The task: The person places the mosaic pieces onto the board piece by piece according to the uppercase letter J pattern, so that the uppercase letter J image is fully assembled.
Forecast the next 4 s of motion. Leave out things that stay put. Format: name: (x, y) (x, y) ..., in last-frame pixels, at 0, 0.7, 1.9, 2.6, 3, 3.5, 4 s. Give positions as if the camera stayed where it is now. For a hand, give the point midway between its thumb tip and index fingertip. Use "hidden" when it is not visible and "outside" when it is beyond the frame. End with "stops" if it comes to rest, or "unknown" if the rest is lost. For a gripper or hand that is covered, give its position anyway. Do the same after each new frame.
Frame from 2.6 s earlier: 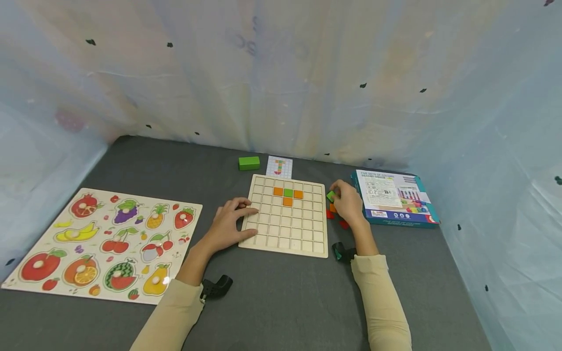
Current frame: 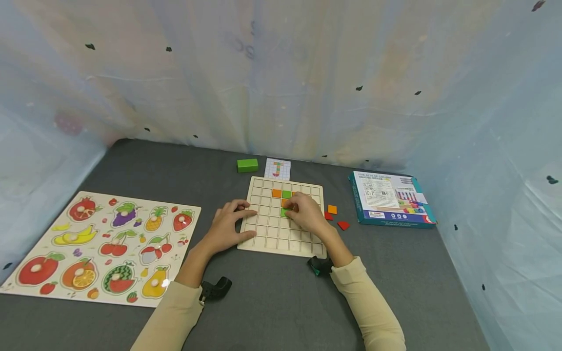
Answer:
orange square mosaic tile: (332, 209) (332, 209) (333, 210) (333, 210) (334, 210) (303, 213) (287, 221)
right hand: (280, 213) (284, 212) (327, 210) (328, 211) (328, 211) (297, 214) (281, 222)

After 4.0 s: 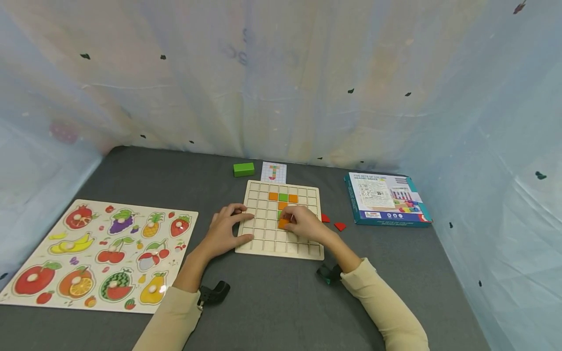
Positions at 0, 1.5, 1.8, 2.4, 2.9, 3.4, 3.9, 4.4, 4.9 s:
red quarter-circle mosaic tile: (340, 226) (340, 226) (340, 226) (340, 226) (339, 226) (339, 225) (339, 225) (339, 224) (305, 226)
right hand: (278, 225) (277, 226) (277, 227) (298, 221) (329, 222) (332, 227) (333, 229) (331, 227) (298, 229)

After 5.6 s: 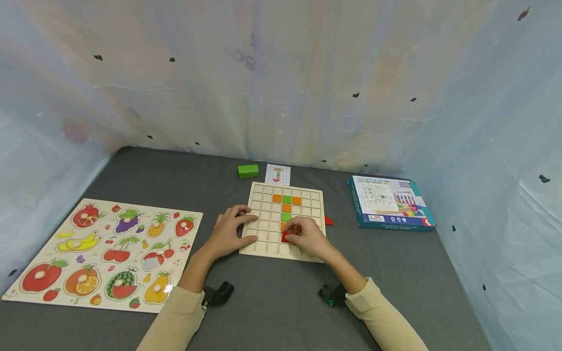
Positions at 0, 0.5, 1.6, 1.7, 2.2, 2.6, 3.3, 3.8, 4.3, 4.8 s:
red quarter-circle mosaic tile: (328, 221) (328, 221) (328, 221) (328, 221) (328, 221) (328, 221) (329, 222) (330, 223) (317, 224) (304, 225)
right hand: (280, 237) (280, 237) (278, 257) (278, 258) (292, 239) (320, 217) (321, 220) (323, 222) (323, 220) (296, 228)

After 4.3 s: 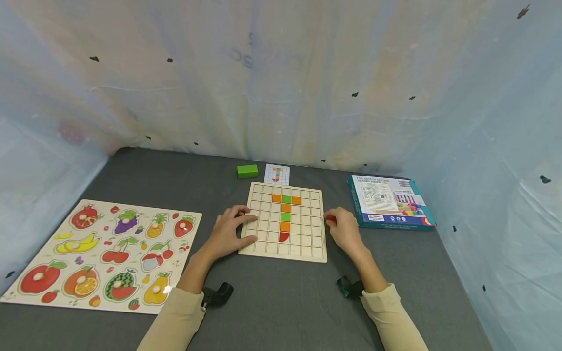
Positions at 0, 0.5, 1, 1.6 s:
red quarter-circle mosaic tile: (317, 224) (303, 225) (279, 229) (275, 234)
right hand: (322, 220) (295, 228) (271, 230) (267, 235)

